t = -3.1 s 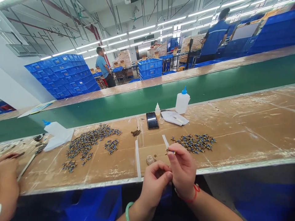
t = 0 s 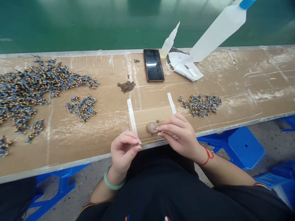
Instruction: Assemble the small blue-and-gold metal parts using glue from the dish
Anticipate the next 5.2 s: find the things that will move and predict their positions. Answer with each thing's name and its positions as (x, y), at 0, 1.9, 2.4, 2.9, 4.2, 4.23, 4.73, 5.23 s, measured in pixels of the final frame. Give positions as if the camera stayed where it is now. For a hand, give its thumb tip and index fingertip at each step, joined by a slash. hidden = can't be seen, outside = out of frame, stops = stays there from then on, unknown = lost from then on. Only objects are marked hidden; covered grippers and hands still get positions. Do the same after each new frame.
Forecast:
small blue-and-gold metal part: (158, 132) (186, 180) (168, 172) (188, 156) (197, 152) (197, 152) (207, 154) (187, 144)
right hand: (158, 131)/(154, 133) (190, 182)/(180, 177) (203, 201)/(177, 183) (191, 164)/(210, 174) (218, 163)/(196, 157) (219, 164)/(196, 157) (202, 154)/(199, 152) (206, 155)/(203, 150)

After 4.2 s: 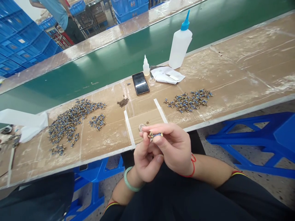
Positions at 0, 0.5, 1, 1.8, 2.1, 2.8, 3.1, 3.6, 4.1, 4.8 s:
small blue-and-gold metal part: hidden hidden hidden hidden hidden (98, 133) (143, 135) (151, 135) (155, 133) (168, 123)
right hand: (154, 135)/(148, 136) (149, 133)/(149, 132) (154, 134)/(150, 131) (158, 133)/(152, 130) (172, 111)/(169, 108) (172, 113)/(166, 112) (142, 138)/(137, 137) (153, 136)/(152, 136) (155, 132)/(153, 133) (167, 127)/(167, 122)

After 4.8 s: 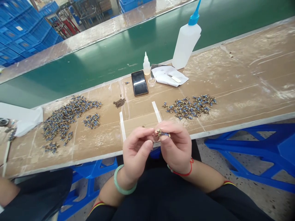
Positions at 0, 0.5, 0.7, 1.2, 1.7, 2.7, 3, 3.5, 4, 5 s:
small blue-and-gold metal part: (163, 134) (166, 135) (169, 126) (173, 119) (171, 115) (171, 121) (171, 124) (169, 124) (172, 131) (159, 132)
left hand: (151, 142)/(153, 132) (160, 144)/(167, 131) (136, 118)/(141, 110) (119, 98)/(121, 99) (122, 97)/(119, 99) (170, 149)/(175, 156) (172, 152)/(177, 161) (172, 153)/(177, 162) (171, 152)/(175, 158) (166, 156)/(164, 161)
right hand: (161, 138)/(161, 133) (165, 136)/(165, 131) (167, 128)/(169, 124) (170, 121)/(172, 117) (174, 115)/(170, 115) (175, 118)/(165, 121) (178, 123)/(165, 123) (177, 123)/(166, 125) (177, 130)/(169, 128) (163, 131)/(160, 128)

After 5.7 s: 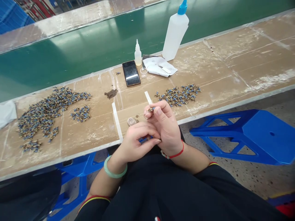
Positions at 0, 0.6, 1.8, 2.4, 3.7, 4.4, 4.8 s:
small blue-and-gold metal part: (152, 110) (155, 110) (142, 119) (139, 123) (136, 135) (143, 147) (143, 147)
tiny brown metal piece: hidden hidden (124, 141) (119, 144) (130, 141) (137, 149) hidden
left hand: (162, 139)/(158, 142) (162, 140)/(164, 144) (122, 145)/(123, 144) (116, 146)/(122, 148) (132, 146)/(132, 143) (141, 156)/(137, 152) (141, 153)/(138, 152)
right hand: (154, 106)/(151, 109) (157, 106)/(153, 110) (143, 119)/(141, 118) (138, 122)/(137, 126) (136, 138)/(133, 136) (140, 150)/(134, 151) (140, 150)/(135, 153)

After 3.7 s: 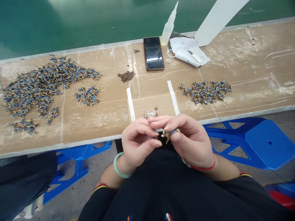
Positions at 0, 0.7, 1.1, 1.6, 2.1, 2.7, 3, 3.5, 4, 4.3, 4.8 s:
small blue-and-gold metal part: (170, 133) (180, 149) (180, 149) (174, 141) (184, 136) (194, 127) (190, 117) (185, 115) hidden hidden hidden
tiny brown metal piece: (156, 138) (168, 149) hidden hidden hidden hidden hidden hidden hidden hidden hidden
left hand: (163, 145)/(158, 140) (179, 160)/(165, 152) (179, 157)/(166, 153) (173, 146)/(174, 141) (166, 142)/(186, 136) (174, 143)/(187, 121) (175, 145)/(184, 114) (172, 143)/(187, 113) (99, 111)/(98, 104) (83, 108)/(83, 104) (89, 115)/(88, 115)
right hand: (169, 136)/(166, 134) (181, 154)/(173, 154) (179, 153)/(171, 156) (171, 145)/(171, 151) (179, 140)/(180, 139) (192, 130)/(193, 124) (199, 119)/(192, 116) (189, 116)/(187, 114) (187, 94)/(188, 89) (191, 97)/(190, 94) (189, 102)/(188, 99)

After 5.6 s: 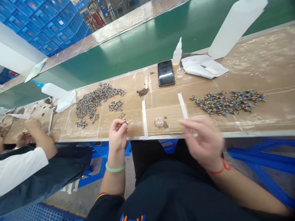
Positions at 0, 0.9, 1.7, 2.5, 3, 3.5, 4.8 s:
small blue-and-gold metal part: (125, 123) hidden (182, 122) (184, 113) (197, 113) (195, 111) (173, 116)
left hand: (127, 122)/(123, 125) (159, 132)/(157, 136) (136, 97)/(137, 98) (166, 132)/(168, 133) (199, 145)/(189, 143) (201, 148)/(192, 148) (144, 131)/(148, 134)
right hand: (176, 125)/(169, 122) (161, 137)/(155, 135) (176, 123)/(175, 121) (183, 111)/(178, 109) (194, 111)/(191, 109) (195, 110)/(189, 108) (170, 117)/(168, 115)

